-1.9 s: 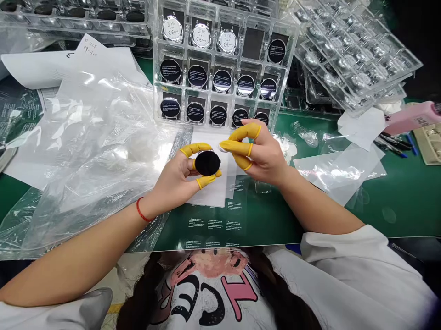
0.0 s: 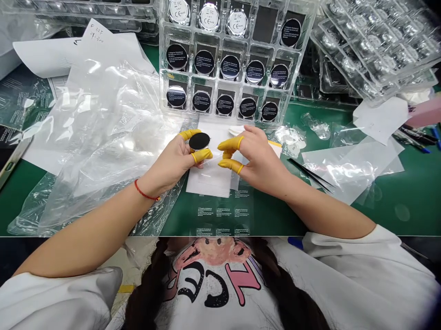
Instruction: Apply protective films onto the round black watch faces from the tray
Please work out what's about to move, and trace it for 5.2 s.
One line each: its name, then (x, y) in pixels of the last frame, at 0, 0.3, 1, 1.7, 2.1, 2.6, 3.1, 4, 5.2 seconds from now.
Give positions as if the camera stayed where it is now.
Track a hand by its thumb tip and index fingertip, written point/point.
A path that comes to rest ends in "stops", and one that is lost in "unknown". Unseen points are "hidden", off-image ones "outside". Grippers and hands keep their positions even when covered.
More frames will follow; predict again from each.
round black watch face: (199, 141) (198, 140) (215, 154) (216, 155) (215, 156) (216, 155) (215, 156) (204, 136) (210, 151)
white scraper card with yellow edge: (275, 148) (275, 148) hidden hidden hidden hidden hidden (273, 151) (213, 154)
clear protective film with white text: hidden hidden (215, 154) (216, 156) (216, 156) (216, 156) (216, 156) (204, 136) (210, 151)
left hand: (221, 157)/(207, 137) (218, 157)/(204, 133) (224, 169)/(217, 138) (223, 171)/(218, 141) (223, 173)/(218, 141) (222, 172)/(218, 141) (223, 173)/(219, 142) (213, 153)/(205, 123) (221, 169)/(217, 142)
right hand: (221, 160)/(221, 154) (219, 160)/(222, 160) (216, 144)/(223, 149) (218, 147)/(221, 149) (220, 147)/(222, 150) (221, 148)/(223, 150) (222, 148)/(221, 150) (269, 156)/(279, 151) (223, 152)/(211, 152)

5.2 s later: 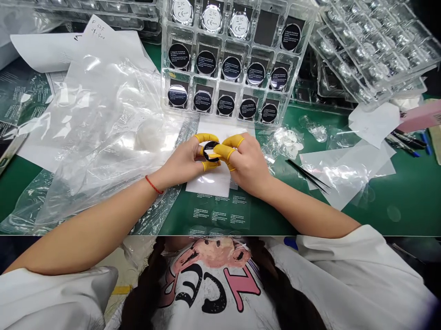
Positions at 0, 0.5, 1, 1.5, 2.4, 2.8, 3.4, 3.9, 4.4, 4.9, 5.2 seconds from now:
round black watch face: (211, 151) (212, 152) (214, 153) (213, 152) (215, 154) (214, 156) (217, 157) (216, 153) (218, 152) (268, 19) (267, 23)
white scraper card with yellow edge: (213, 154) (215, 166) (226, 151) (223, 169) (216, 163) (217, 155) (223, 144) (263, 143) (264, 145) stops
left hand: (221, 169)/(218, 142) (219, 170)/(217, 144) (221, 169)/(219, 143) (217, 169)/(218, 145) (220, 168)/(217, 145) (221, 169)/(218, 145) (222, 170)/(222, 146) (221, 168)/(218, 143) (223, 168)/(220, 141) (218, 164)/(220, 141) (214, 156)/(219, 140)
right hand: (224, 152)/(212, 152) (221, 166)/(212, 165) (232, 151)/(223, 147) (236, 160)/(222, 166) (220, 166)/(219, 163) (222, 158)/(219, 156) (228, 145)/(225, 147) (262, 139)/(261, 131) (229, 149)/(226, 133) (277, 14)/outside (232, 35)/(227, 21)

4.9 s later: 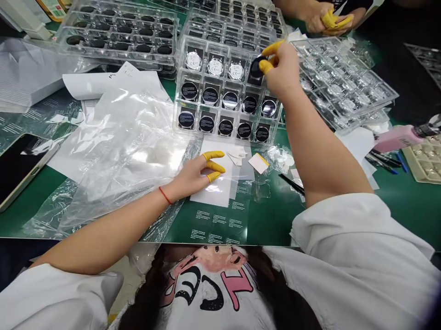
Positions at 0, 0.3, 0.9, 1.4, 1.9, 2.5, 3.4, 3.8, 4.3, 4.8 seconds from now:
round black watch face: (258, 67) (257, 70) (257, 78) stops
round black watch face: (236, 72) (236, 68) (215, 160) (218, 169) (220, 168) (213, 161) (214, 159) (210, 153) (198, 146) (205, 151)
small white wiping cloth: (236, 158) (236, 158) hidden hidden (234, 154) (215, 159) (232, 141) (233, 149) stops
left hand: (219, 176)/(222, 156) (216, 169)/(221, 155) (221, 161)/(220, 149) (227, 182)/(225, 155) (226, 182)/(220, 159) (223, 172)/(213, 151) (224, 172)/(211, 149) (218, 164)/(203, 141) (210, 156)/(184, 130) (212, 162)/(195, 138)
right hand: (265, 64)/(264, 53) (231, 76)/(227, 66) (222, 158)/(219, 156) (229, 167)/(226, 170) (237, 154)/(233, 150) (218, 161)/(210, 160) (234, 144)/(232, 138) (246, 140)/(241, 128) (240, 156)/(234, 135) (248, 145)/(248, 144)

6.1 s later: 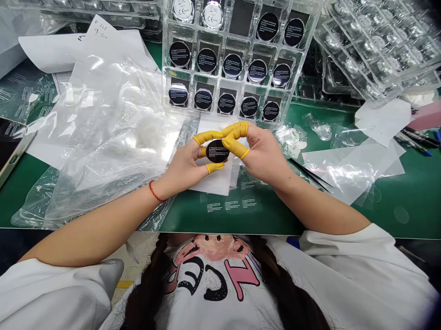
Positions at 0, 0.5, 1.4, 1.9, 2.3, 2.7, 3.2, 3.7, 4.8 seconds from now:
white scraper card with yellow edge: (266, 146) (266, 146) (266, 146) (266, 146) (264, 145) (208, 151) (214, 164) (213, 153) (253, 148)
left hand: (227, 167)/(222, 136) (227, 168)/(221, 136) (226, 168)/(221, 137) (226, 163)/(215, 137) (225, 162)/(213, 138) (224, 166)/(215, 139) (216, 169)/(215, 138) (223, 166)/(217, 141) (223, 165)/(218, 139)
right hand: (220, 140)/(225, 146) (222, 140)/(226, 145) (223, 139)/(226, 145) (253, 137)/(258, 136) (269, 148)/(271, 150) (216, 157)/(212, 155) (223, 163)/(219, 161) (219, 157)/(215, 153) (256, 134)/(254, 132)

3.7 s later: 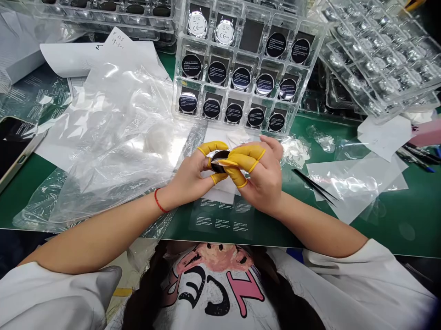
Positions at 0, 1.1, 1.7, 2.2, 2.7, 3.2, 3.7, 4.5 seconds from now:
round black watch face: (220, 161) (221, 157) (244, 80) (248, 56) (251, 38) stops
round black watch face: (225, 32) (225, 32) (225, 32) (225, 34) (220, 78) (224, 166) (223, 169) (218, 158)
small white wiping cloth: (240, 138) (240, 138) (240, 138) (240, 138) (240, 138) (240, 138) (240, 138) (214, 168)
white scraper card with yellow edge: (225, 163) (259, 156) (259, 156) (259, 156) (259, 156) (259, 156) (259, 156) hidden
left hand: (231, 175)/(225, 149) (230, 174)/(226, 148) (228, 166)/(222, 139) (227, 168)/(230, 150) (208, 142)/(223, 139) (237, 185)/(238, 149) (233, 183)/(228, 155) (233, 179)/(222, 150)
right hand: (228, 166)/(224, 162) (262, 143)/(260, 141) (248, 76)/(249, 67) (227, 24)/(227, 14) (222, 83)/(225, 72) (230, 165)/(227, 167) (262, 134)/(259, 132) (226, 171)/(219, 172)

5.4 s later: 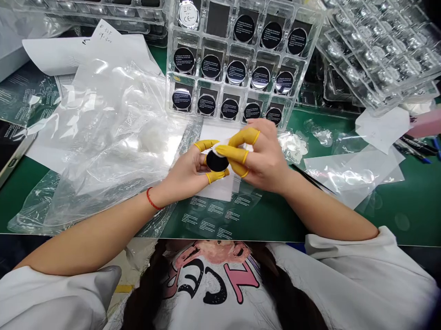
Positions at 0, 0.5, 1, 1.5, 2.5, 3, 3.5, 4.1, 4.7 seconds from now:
round black watch face: (217, 160) (212, 154) (209, 148) (209, 152) (220, 156) stops
small white wiping cloth: (216, 149) (221, 153) (215, 161) hidden hidden hidden hidden hidden (230, 138)
left hand: (231, 176)/(220, 148) (227, 169)/(214, 142) (223, 168)/(208, 137) (220, 169)/(209, 141) (232, 173)/(222, 141) stops
right hand: (227, 155)/(213, 154) (229, 160)/(219, 160) (224, 167)/(215, 169) (238, 142)/(236, 143) (227, 147)/(232, 155) (225, 150)/(228, 154) (226, 150)/(229, 152) (227, 150)/(228, 152) (238, 142)/(236, 140)

